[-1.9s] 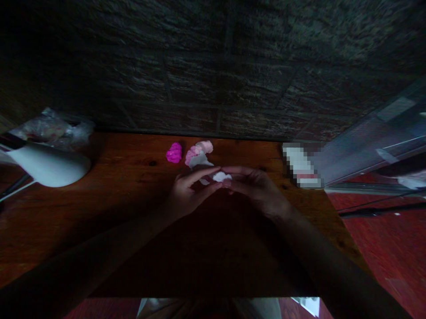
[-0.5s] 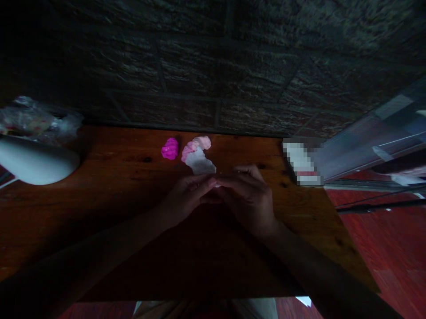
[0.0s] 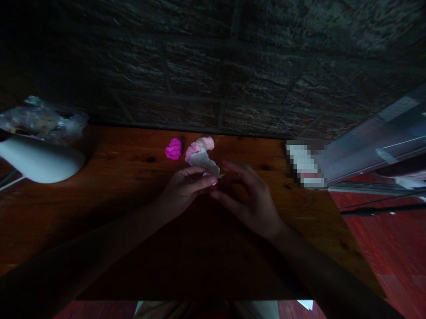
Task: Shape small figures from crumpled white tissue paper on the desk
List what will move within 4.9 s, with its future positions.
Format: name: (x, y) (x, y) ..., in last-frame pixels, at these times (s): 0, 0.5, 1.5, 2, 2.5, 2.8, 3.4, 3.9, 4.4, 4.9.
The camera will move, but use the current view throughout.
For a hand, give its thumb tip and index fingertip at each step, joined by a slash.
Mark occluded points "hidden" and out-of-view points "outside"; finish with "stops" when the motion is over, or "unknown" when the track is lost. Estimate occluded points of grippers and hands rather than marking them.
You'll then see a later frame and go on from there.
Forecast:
larger white tissue wad: (215, 183) (220, 193) (221, 186) (220, 187) (220, 188) (218, 188) (216, 193) (223, 184) (236, 169) (229, 182)
left hand: (217, 179)/(215, 176) (223, 189)/(230, 184) (225, 188)/(228, 184) (230, 194)/(229, 195) (228, 191)/(229, 192) (227, 192)/(228, 195) (231, 198)/(225, 201) (214, 174)/(230, 187) (217, 179)/(226, 180) (219, 181)/(226, 183)
right hand: (213, 196)/(217, 163) (213, 201)/(203, 184) (217, 196)/(207, 178) (216, 196)/(206, 184) (220, 193)/(210, 185) (218, 196)/(208, 185) (215, 198)/(215, 195) (217, 191)/(217, 182) (229, 175)/(229, 164) (221, 187)/(224, 181)

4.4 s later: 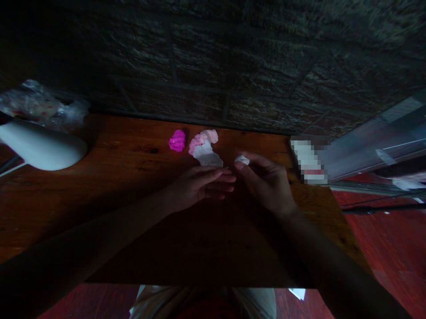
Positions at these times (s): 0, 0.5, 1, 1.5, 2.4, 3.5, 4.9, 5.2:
larger white tissue wad: (242, 160) (234, 174) (229, 177) (228, 180) (228, 180) (232, 185) (223, 184) (224, 181)
left hand: (222, 170)/(231, 172) (225, 173)/(231, 175) (228, 174)/(230, 175) (227, 178)/(230, 177) (234, 187)/(233, 180) (233, 185)/(236, 184) (231, 192)/(232, 180) (228, 183)/(232, 175)
right hand: (235, 167)/(235, 156) (226, 179)/(230, 173) (225, 188)/(217, 170) (221, 191)/(219, 170) (223, 185)/(218, 179) (220, 189)/(219, 183) (218, 196)/(210, 183) (223, 188)/(213, 175)

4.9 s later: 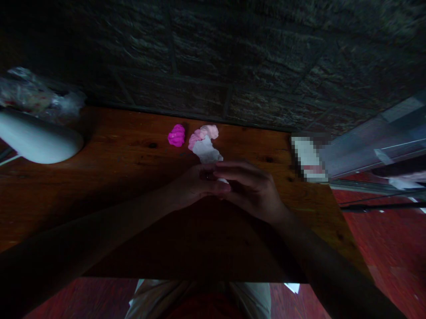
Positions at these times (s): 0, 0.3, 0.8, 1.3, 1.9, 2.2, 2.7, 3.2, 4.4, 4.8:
left hand: (231, 188)/(232, 177) (228, 180)/(232, 171) (226, 176)/(231, 171) (228, 183)/(232, 174) (229, 185)/(233, 176) (230, 179)/(232, 182) (230, 182)/(232, 179) (228, 179)/(231, 177) (229, 178)/(231, 173) (233, 191)/(232, 174)
right hand: (218, 193)/(210, 179) (222, 184)/(212, 171) (220, 186)/(210, 172) (218, 189)/(215, 180) (221, 183)/(213, 175) (219, 186)/(212, 172) (219, 186)/(213, 176) (218, 187)/(211, 178) (222, 181)/(209, 171) (216, 194)/(208, 179)

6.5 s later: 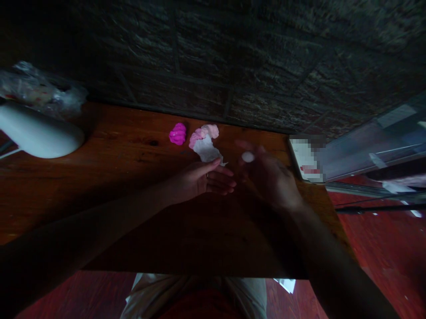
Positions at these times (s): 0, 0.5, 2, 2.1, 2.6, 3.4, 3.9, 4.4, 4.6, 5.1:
larger white tissue wad: (248, 157) (254, 160) (242, 157) (243, 156) (248, 157) (230, 184) (225, 179) (218, 174) (220, 178) (224, 175)
left hand: (221, 157)/(232, 176) (221, 156)/(232, 175) (223, 158)/(231, 175) (223, 159)/(230, 175) (223, 160)/(231, 176) (234, 182)/(233, 186) (232, 185)/(232, 177) (225, 166)/(225, 170) (226, 177)/(232, 165) (227, 170)/(230, 171)
right hand: (254, 147)/(235, 151) (256, 147)/(243, 156) (245, 158)/(238, 148) (246, 156)/(240, 151) (249, 151)/(240, 156) (216, 186)/(220, 182) (218, 188)/(210, 178) (219, 192)/(217, 161) (222, 186)/(222, 159) (220, 182)/(217, 176)

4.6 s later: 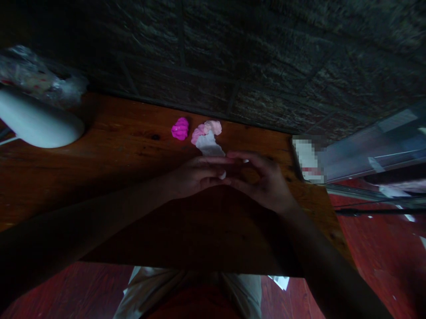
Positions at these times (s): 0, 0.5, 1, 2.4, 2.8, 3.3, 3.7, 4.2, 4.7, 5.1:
larger white tissue wad: (223, 175) (227, 172) (226, 177) (227, 179) (229, 178) (229, 171) (255, 155) (258, 158) (231, 171) (227, 164)
left hand: (229, 174)/(236, 163) (231, 168)/(233, 168) (232, 174)/(233, 172) (229, 180)/(232, 175) (231, 181)/(234, 175) (228, 160)/(231, 168) (222, 151)/(232, 167) (229, 158)/(232, 169) (236, 176)/(235, 169) (235, 172)/(228, 166)
right hand: (225, 183)/(226, 156) (223, 179)/(219, 172) (221, 181)/(215, 170) (217, 186)/(218, 175) (225, 181)/(215, 173) (221, 180)/(218, 170) (255, 146)/(241, 156) (263, 141)/(250, 146) (246, 149)/(231, 158) (231, 177)/(228, 162)

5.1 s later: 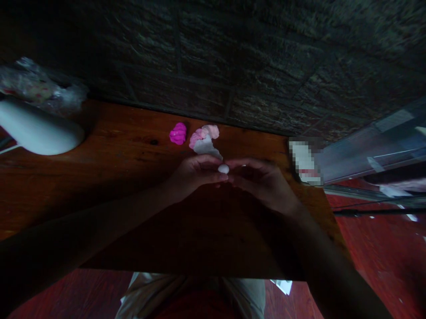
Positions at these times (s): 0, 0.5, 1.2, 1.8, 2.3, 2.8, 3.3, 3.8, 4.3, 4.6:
left hand: (231, 176)/(225, 169) (226, 175)/(225, 168) (227, 173)/(230, 172) (225, 170)/(230, 172) (224, 164)/(227, 172) (225, 173)/(230, 168) (221, 162)/(224, 157) (224, 170)/(223, 162) (227, 171)/(230, 163) (227, 173)/(229, 165)
right hand: (228, 181)/(224, 167) (224, 182)/(219, 168) (219, 188)/(219, 170) (221, 182)/(220, 170) (219, 182)/(219, 168) (221, 182)/(217, 170) (249, 161)/(247, 153) (244, 165)/(237, 161) (237, 171)/(232, 160) (235, 171)/(231, 161)

